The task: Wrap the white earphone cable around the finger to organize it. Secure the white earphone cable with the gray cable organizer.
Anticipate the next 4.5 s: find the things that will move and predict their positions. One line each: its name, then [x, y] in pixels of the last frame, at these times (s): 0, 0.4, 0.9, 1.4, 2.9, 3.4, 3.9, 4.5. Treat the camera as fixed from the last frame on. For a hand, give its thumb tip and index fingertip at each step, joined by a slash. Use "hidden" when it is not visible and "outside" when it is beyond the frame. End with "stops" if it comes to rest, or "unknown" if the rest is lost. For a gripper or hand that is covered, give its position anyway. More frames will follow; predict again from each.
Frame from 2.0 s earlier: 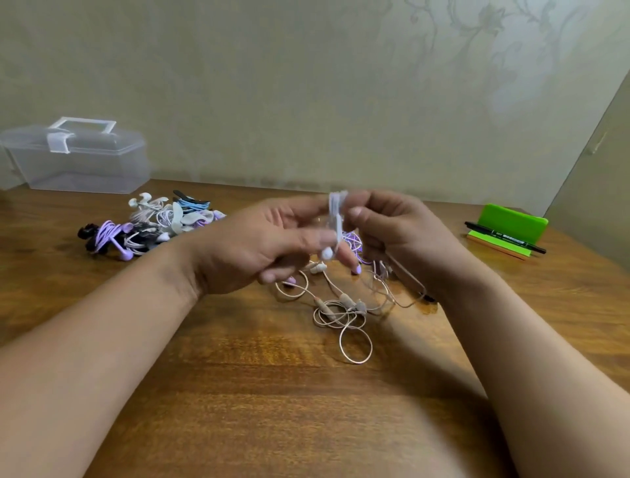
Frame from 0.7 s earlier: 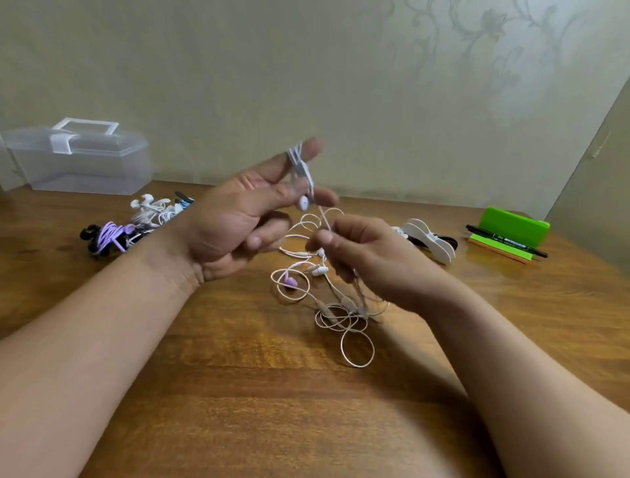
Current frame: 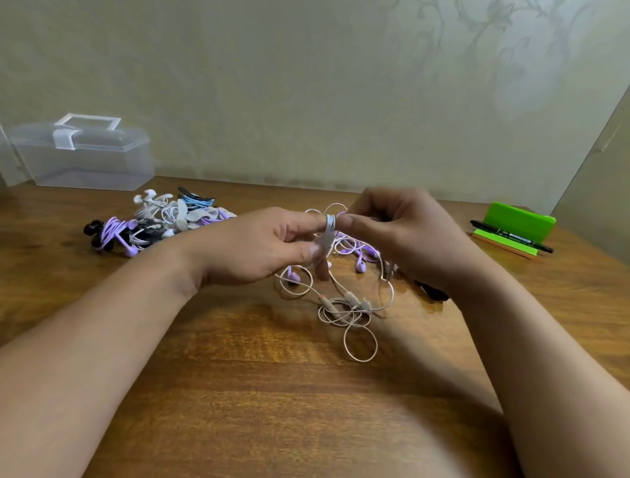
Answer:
white earphones: [329, 233] [334, 235] [309, 190] [310, 207] [323, 236] [326, 213] [327, 222] [308, 198]
gray cable organizer: hidden hidden hidden [398, 261] [398, 261] [398, 261] [391, 247] [383, 230]
left hand: [318, 249]/[342, 244] [323, 248]/[369, 231] [306, 202]/[320, 165] [304, 222]/[325, 193] [327, 244]/[341, 250] [325, 216]/[346, 202] [326, 222]/[348, 209] [311, 197]/[333, 203]
right hand: [342, 222]/[348, 232] [341, 214]/[341, 229] [319, 236]/[311, 253] [363, 196]/[359, 201] [328, 227]/[343, 218] [417, 183]/[413, 202] [376, 252]/[375, 234] [365, 194]/[356, 209]

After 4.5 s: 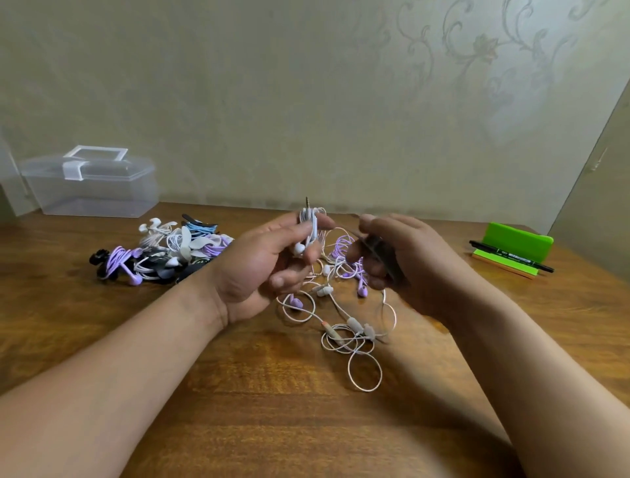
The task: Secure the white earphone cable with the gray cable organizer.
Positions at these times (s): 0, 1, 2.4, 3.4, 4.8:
white earphones: [308, 227] [348, 252] [312, 219] [312, 244] [330, 245]
gray cable organizer: [382, 256] [352, 255] [347, 233] [324, 232] [321, 256]
left hand: [311, 226]/[332, 231] [351, 257]/[345, 273] [326, 221]/[330, 236] [310, 228]/[328, 226] [315, 230]/[316, 239]
right hand: [363, 221]/[355, 236] [348, 226]/[334, 252] [339, 222]/[342, 235] [323, 245]/[338, 230] [370, 223]/[372, 226]

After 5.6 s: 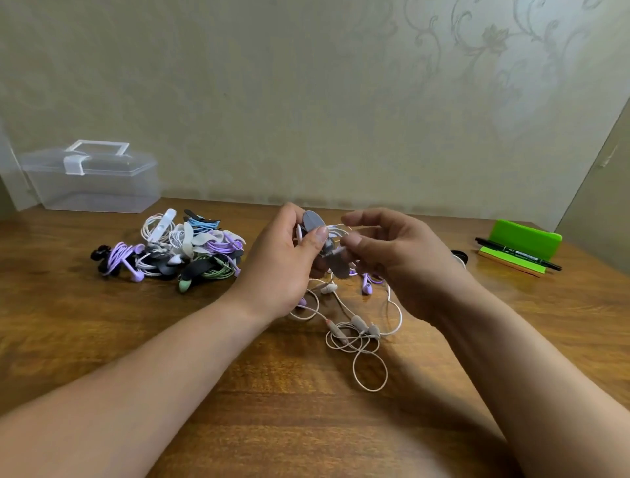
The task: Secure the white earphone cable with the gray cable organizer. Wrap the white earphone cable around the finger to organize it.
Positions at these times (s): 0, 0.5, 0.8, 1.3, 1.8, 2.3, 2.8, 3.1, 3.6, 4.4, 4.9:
white earphones: [332, 236] [336, 245] [327, 258] [328, 251] [325, 253] [324, 260] [332, 243] [309, 219] [184, 224] [193, 236] [193, 236]
gray cable organizer: [326, 244] [336, 256] [338, 255] [335, 257] [337, 254] [333, 259] [339, 234] [303, 209] [261, 221] [200, 239] [200, 239]
left hand: [322, 225]/[318, 229] [326, 232]/[326, 241] [335, 239]/[332, 245] [333, 253]/[335, 247] [334, 249]/[338, 244] [328, 251]/[334, 245] [349, 247]/[350, 237] [307, 221]/[306, 221] [187, 225]/[180, 221] [342, 260]/[334, 261] [317, 226]/[320, 235]
right hand: [348, 242]/[346, 226] [349, 236]/[355, 228] [347, 232]/[356, 226] [343, 240]/[345, 244] [343, 238]/[347, 247] [341, 240]/[341, 251] [349, 230]/[349, 238] [342, 229]/[337, 236] [336, 233]/[326, 251] [393, 232]/[386, 239] [351, 260]/[363, 281]

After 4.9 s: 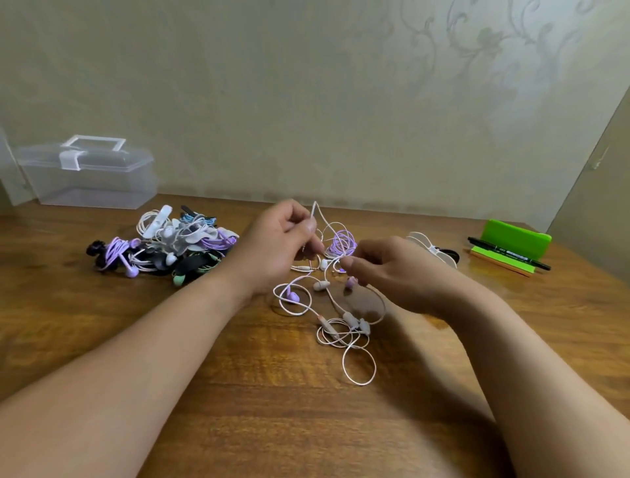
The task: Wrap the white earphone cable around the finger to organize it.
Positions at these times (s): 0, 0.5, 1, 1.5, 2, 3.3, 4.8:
white earphones: [345, 330] [349, 325] [354, 327] [350, 328] [348, 332] [349, 324] [390, 340]
left hand: [310, 223]/[314, 232] [298, 201]/[282, 225] [336, 242]/[350, 292] [342, 261]/[341, 275] [326, 187]/[334, 193] [315, 250]/[332, 261] [319, 261]/[312, 269]
right hand: [343, 257]/[355, 278] [369, 219]/[364, 230] [407, 176]/[368, 234] [397, 214]/[374, 190] [353, 215]/[323, 248] [425, 177]/[418, 198] [364, 252]/[349, 270]

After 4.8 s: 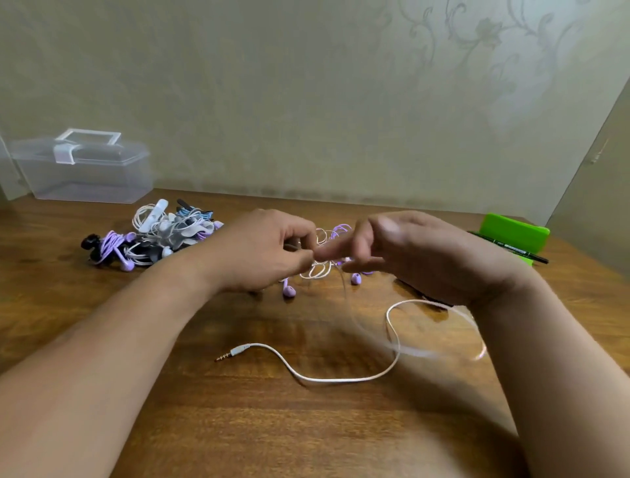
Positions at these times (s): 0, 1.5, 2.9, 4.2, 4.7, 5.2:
white earphones: [384, 330] [395, 313] [383, 301] [376, 301] [379, 299] [370, 304]
left hand: [315, 253]/[308, 261] [321, 241]/[320, 251] [342, 269]/[346, 268] [325, 226]/[317, 239] [323, 220]/[326, 226] [329, 227]/[329, 231]
right hand: [358, 242]/[344, 261] [323, 237]/[330, 249] [371, 184]/[382, 214] [344, 227]/[342, 233] [338, 224]/[356, 239] [346, 232]/[350, 239]

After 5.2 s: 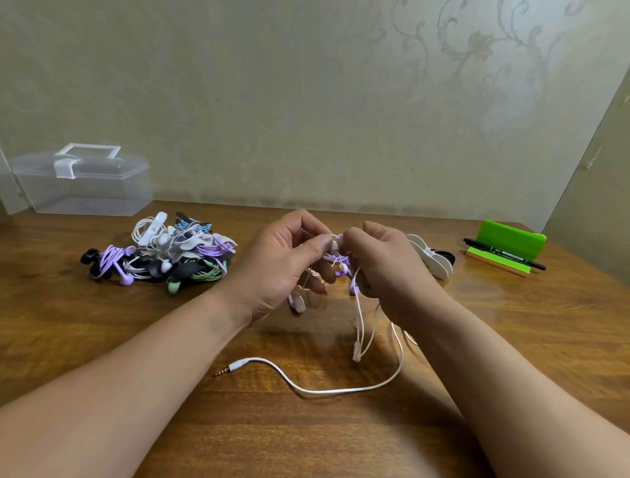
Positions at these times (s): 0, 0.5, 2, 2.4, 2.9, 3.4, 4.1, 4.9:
white earphones: [369, 315] [362, 314] [370, 310] [371, 309] [370, 318] [361, 314] [356, 320] [367, 306]
left hand: [326, 240]/[327, 244] [328, 238]/[322, 237] [306, 229]/[307, 235] [326, 250]/[325, 235] [319, 244]/[324, 247] [340, 252]/[332, 253] [316, 251]/[315, 235] [281, 227]/[281, 226]
right hand: [344, 244]/[348, 251] [341, 231]/[341, 247] [342, 230]/[357, 249] [354, 215]/[360, 239] [329, 249]/[330, 248] [338, 247]/[343, 243] [322, 261]/[324, 238] [350, 224]/[345, 241]

